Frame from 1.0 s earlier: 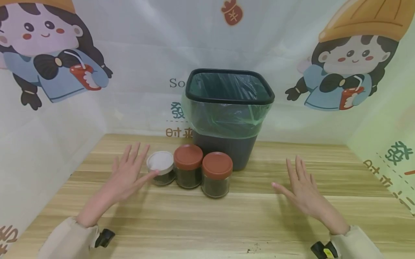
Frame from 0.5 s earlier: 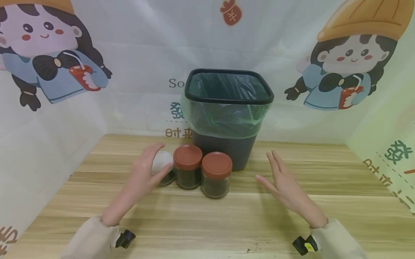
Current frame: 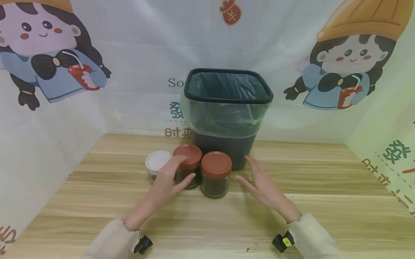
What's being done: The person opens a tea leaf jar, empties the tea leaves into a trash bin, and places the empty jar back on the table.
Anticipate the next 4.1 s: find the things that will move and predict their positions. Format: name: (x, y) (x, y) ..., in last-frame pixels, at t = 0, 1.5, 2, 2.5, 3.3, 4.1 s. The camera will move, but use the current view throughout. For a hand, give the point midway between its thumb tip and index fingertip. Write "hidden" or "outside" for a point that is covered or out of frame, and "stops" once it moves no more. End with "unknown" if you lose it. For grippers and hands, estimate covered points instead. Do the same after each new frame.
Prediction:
clear tea jar: (215, 182) (216, 183) (218, 188) (219, 195) (218, 201) (218, 201)
red-brown jar lid: (217, 163) (217, 165) (220, 171) (221, 177) (220, 183) (219, 182)
left hand: (190, 163) (201, 172) (203, 175) (209, 180) (213, 185) (215, 186)
right hand: (235, 163) (213, 166) (218, 171) (218, 177) (216, 181) (209, 177)

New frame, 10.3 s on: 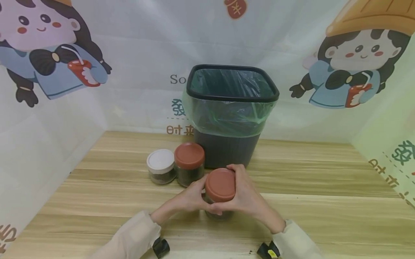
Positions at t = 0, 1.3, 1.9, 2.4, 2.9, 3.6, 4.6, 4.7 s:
red-brown jar lid: (222, 184) (224, 183) (231, 178) (253, 174) (263, 176) stops
right hand: (214, 181) (216, 178) (223, 173) (242, 169) (252, 171) stops

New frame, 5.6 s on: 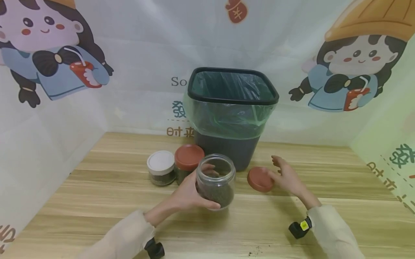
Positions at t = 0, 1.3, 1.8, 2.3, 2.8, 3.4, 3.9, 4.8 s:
clear tea jar: (216, 183) (159, 104) (165, 80) (173, 63) (182, 57) (190, 56) (192, 55) (199, 55)
left hand: (212, 182) (162, 107) (163, 86) (169, 72) (176, 67) (183, 64) (185, 60) (189, 55)
right hand: (259, 160) (261, 90) (254, 99) (258, 92) (258, 97) stops

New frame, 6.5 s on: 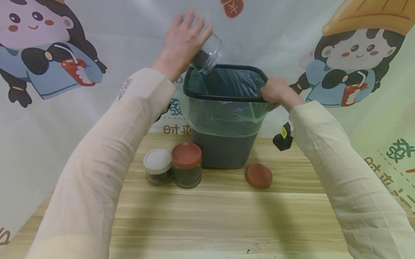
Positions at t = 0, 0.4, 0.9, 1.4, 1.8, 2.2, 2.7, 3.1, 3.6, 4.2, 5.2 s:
clear tea jar: (202, 47) (203, 45) (204, 43) (206, 44) (206, 43) (207, 42) (208, 41) (208, 42) (210, 44) (213, 47) (204, 59)
left hand: (194, 45) (196, 42) (198, 39) (201, 40) (203, 38) (204, 36) (206, 36) (209, 39) (211, 41) (213, 47) (195, 61)

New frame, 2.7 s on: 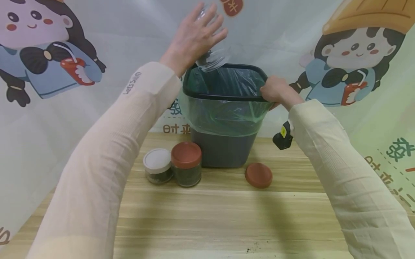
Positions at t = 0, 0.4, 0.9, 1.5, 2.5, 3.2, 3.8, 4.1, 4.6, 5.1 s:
clear tea jar: (207, 40) (208, 41) (210, 43) (213, 46) (203, 58) (203, 57) (209, 57) (212, 58) (219, 64) (219, 66)
left hand: (206, 35) (208, 38) (211, 40) (213, 45) (194, 60) (192, 54) (206, 54) (208, 58) (213, 63) (211, 64)

